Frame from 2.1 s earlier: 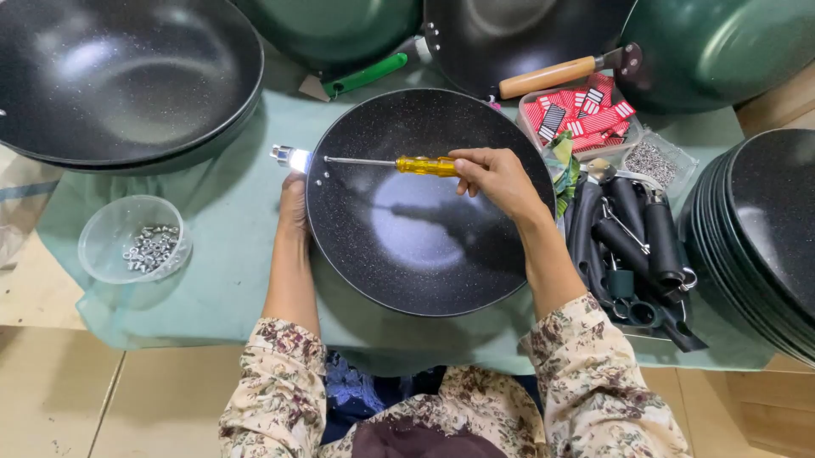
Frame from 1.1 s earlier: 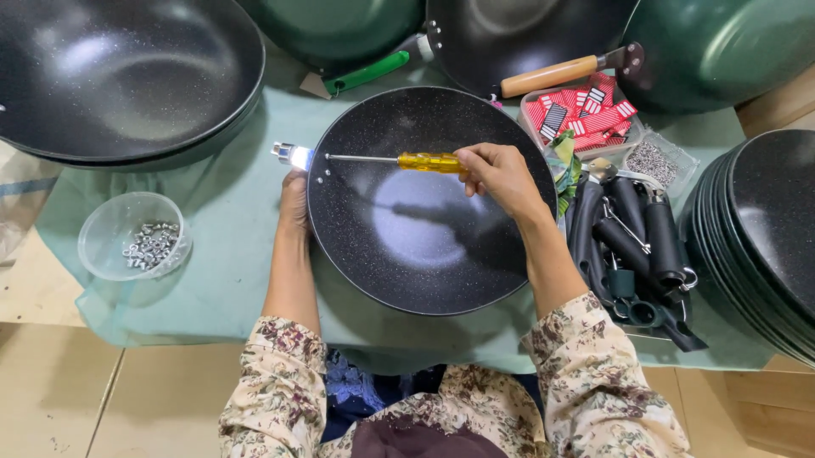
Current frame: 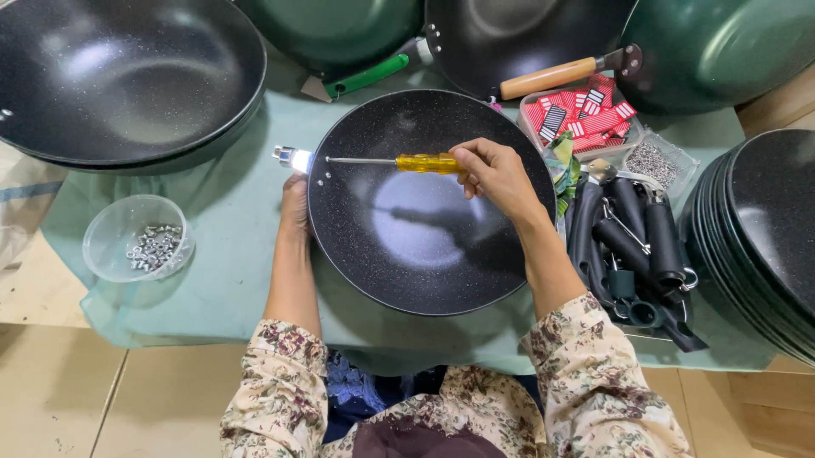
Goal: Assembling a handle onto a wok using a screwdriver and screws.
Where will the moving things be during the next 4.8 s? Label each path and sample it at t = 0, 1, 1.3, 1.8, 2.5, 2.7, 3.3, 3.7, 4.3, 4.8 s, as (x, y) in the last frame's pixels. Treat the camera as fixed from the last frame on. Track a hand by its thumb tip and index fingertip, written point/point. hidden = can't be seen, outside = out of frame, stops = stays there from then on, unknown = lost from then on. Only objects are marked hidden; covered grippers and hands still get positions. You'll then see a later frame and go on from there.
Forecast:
right hand: (456, 152)/(451, 152) (457, 154)/(456, 137) (455, 158)/(456, 142) (455, 161)/(454, 146) (456, 156)/(454, 144) (457, 155)/(454, 143) (453, 157)/(452, 145) (453, 176)/(456, 157) (458, 170)/(456, 156) (458, 164)/(453, 157)

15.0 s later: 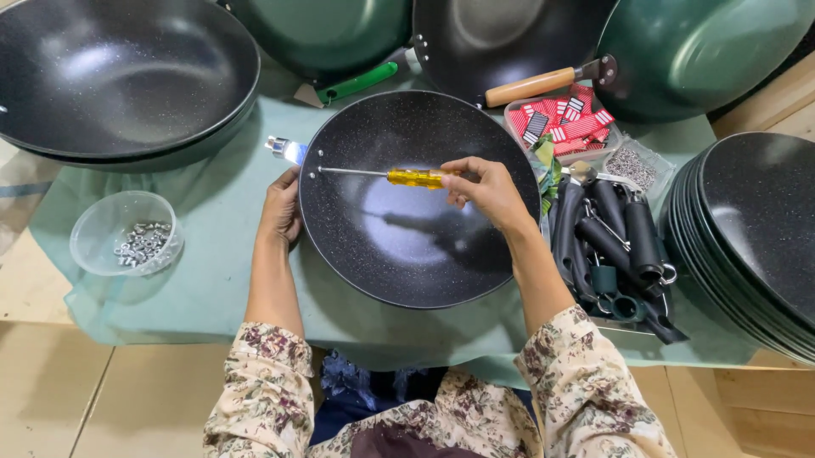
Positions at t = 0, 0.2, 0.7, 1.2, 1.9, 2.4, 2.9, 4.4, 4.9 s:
right hand: (445, 182)/(446, 169) (446, 177)/(446, 166) (446, 182)/(446, 163) (447, 177)/(446, 163) (442, 177)/(442, 166) (444, 175)/(441, 170) (441, 186)/(440, 173) (441, 179)/(438, 169) (444, 181)/(435, 154)

